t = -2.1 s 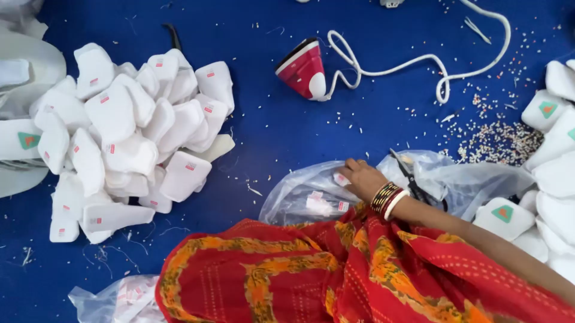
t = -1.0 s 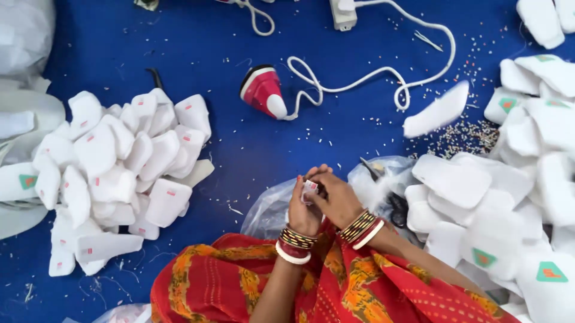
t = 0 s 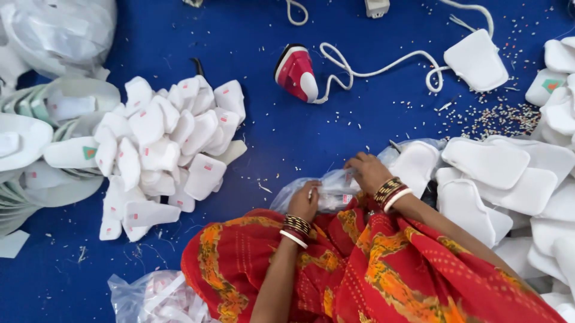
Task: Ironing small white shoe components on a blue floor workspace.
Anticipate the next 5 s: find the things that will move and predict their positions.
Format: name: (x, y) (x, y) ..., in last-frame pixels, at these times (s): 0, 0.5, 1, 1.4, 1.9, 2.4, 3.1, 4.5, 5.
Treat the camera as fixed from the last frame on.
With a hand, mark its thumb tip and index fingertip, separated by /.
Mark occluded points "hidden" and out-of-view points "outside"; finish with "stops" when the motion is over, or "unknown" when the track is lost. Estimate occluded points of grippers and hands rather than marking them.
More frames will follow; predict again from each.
clear plastic label bag: (325, 190) (305, 216) (325, 187) (321, 162) stops
bunch of small labels: (312, 194) (306, 191) (301, 188) (296, 185) (294, 187) (296, 177) (304, 177) hidden hidden
white shoe tongue: (413, 167) (413, 167) (413, 167) (423, 191) (377, 132) (314, 139) (314, 139) (311, 148) (310, 152)
left hand: (315, 189)/(318, 183) (327, 199)/(326, 195) (321, 190)/(329, 191) (288, 173)/(300, 170) (283, 175)/(294, 166) (294, 172)/(297, 162) (295, 165)/(303, 165) (312, 158)/(309, 144) (310, 162)/(307, 148)
right hand: (354, 175)/(345, 167) (365, 180)/(361, 176) (378, 165)/(373, 161) (431, 177)/(437, 160) (411, 119)/(403, 117) (333, 163)/(332, 160) (321, 161)/(324, 161) unknown

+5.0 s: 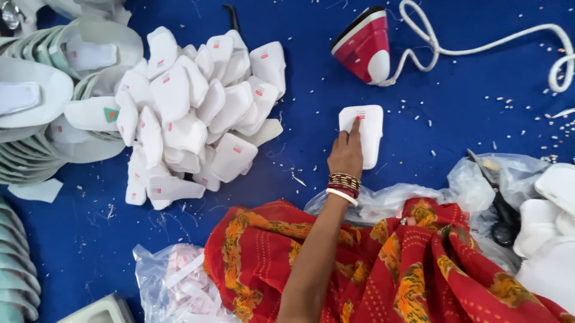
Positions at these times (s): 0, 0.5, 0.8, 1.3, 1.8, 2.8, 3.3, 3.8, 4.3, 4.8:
pink and white iron: (364, 48) (364, 48) (364, 48) (391, 47) (408, 76) (405, 112) (340, 35) (373, 33) stops
white shoe tongue: (362, 135) (363, 135) (366, 129) (368, 124) (370, 126) (370, 132) (355, 132) (134, 99) (166, 73) (166, 73)
white shoe tongue: hidden hidden hidden outside outside outside outside outside outside (375, 118)
left hand: (358, 137)/(357, 119) (356, 136)/(356, 118) (359, 131)/(359, 113) (361, 126)/(361, 108) (365, 125)/(365, 107) (371, 135)/(352, 144) (348, 138)/(336, 146) (171, 146)/(174, 144) (333, 163)/(340, 142) (332, 150)/(337, 132)

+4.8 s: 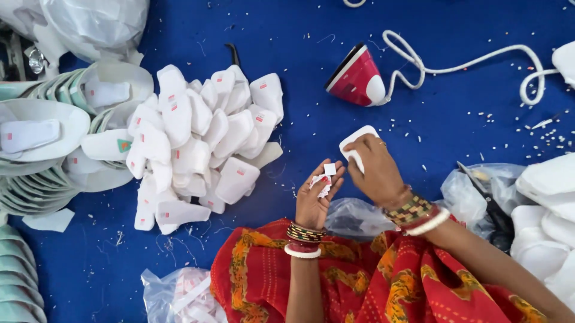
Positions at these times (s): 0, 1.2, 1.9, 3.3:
pink and white iron: (358, 78) (358, 78) (358, 78) (385, 128)
left hand: (325, 177)/(328, 160) (355, 164)/(354, 152) (357, 166)/(354, 138) (365, 160)/(346, 158)
right hand: (347, 166)/(344, 147) (363, 142)/(357, 136) (357, 135)/(355, 132) (354, 139)/(374, 124)

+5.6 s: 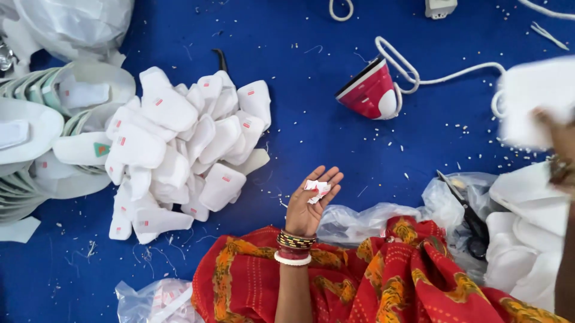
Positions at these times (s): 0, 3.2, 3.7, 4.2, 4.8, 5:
bunch of small labels: (317, 189) (317, 209) (308, 205) (320, 201) (328, 199) (329, 197)
white shoe tongue: (535, 103) (351, 180) stops
left hand: (315, 190)/(323, 168) (320, 208)/(324, 192) (315, 206)/(320, 188) (324, 202)/(328, 181) (334, 201)/(340, 181) (335, 199)/(340, 180)

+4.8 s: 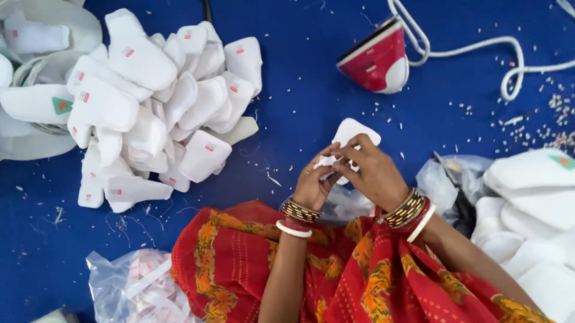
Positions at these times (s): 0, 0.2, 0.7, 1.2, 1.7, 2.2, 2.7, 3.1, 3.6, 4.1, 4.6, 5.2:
pink and white iron: (376, 60) (376, 60) (376, 60) (376, 60) (376, 60) (350, 89) (349, 82) (344, 105) (347, 111) (355, 38) (355, 53) (355, 53)
bunch of small labels: (324, 163) (325, 161) hidden hidden hidden hidden hidden hidden hidden hidden (330, 151) (308, 149)
white shoe tongue: (356, 142) (356, 142) (334, 144) (318, 133) (320, 126) (320, 127) (325, 129) (326, 138) (319, 143) (151, 90) (96, 103) (96, 103)
white shoe tongue: (535, 169) (535, 169) (535, 169) (535, 169) (535, 169) (535, 169) (535, 169) (535, 169) (535, 169) (535, 169) outside (353, 148)
left hand: (330, 166)/(337, 146) (331, 164)/(337, 144) (340, 155)/(333, 146) (329, 144)/(319, 126) (331, 138)/(321, 114) (333, 137)/(324, 112) (331, 142)/(311, 135) (334, 141)/(312, 138) (329, 144)/(311, 145) (182, 131)/(178, 130) (327, 149)/(338, 136) (313, 147)/(315, 126)
right hand: (336, 165)/(336, 152) (337, 165)/(337, 157) (346, 133)/(350, 131) (323, 114)/(326, 113) (350, 96)/(371, 84) (319, 92)/(347, 72) (314, 90)/(338, 77) (311, 113)/(333, 99) (314, 118)/(339, 101) (347, 61)/(361, 47) (487, 146)/(493, 121) (361, 146)/(351, 135)

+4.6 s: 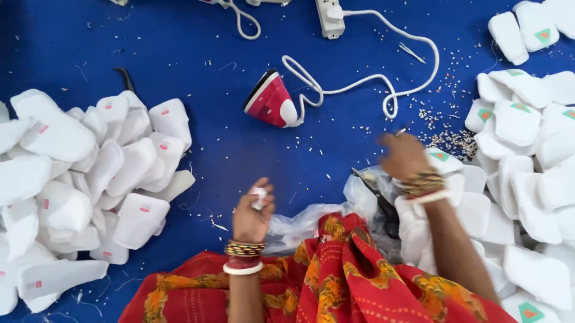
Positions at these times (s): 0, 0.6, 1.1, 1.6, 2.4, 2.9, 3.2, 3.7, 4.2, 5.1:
pink and white iron: (272, 100) (272, 100) (272, 100) (272, 100) (272, 100) (272, 100) (272, 100) (272, 100) (281, 136) (279, 156)
bunch of small labels: (259, 196) (236, 200) (236, 203) hidden hidden hidden hidden hidden hidden hidden
white shoe tongue: (440, 161) (277, 188) (253, 169) (261, 176) (254, 172) (257, 171) (256, 170) (261, 171) (261, 171) (260, 183)
left hand: (255, 195)/(263, 181) (240, 197)/(238, 177) (246, 196)/(243, 178) (269, 190)/(258, 184) (266, 183)/(256, 177) (268, 183)/(254, 168) (268, 184)/(260, 166) (268, 182)/(263, 163) (270, 183)/(264, 160) (270, 186)/(244, 184)
right hand: (379, 162)/(376, 142) (285, 185)/(273, 177) (252, 199)/(237, 192) (278, 167)/(273, 164) (264, 168)/(260, 163) (266, 164)/(267, 157) (264, 162)/(266, 157) (276, 138)/(290, 124) (258, 144)/(281, 128) (250, 168)/(272, 155)

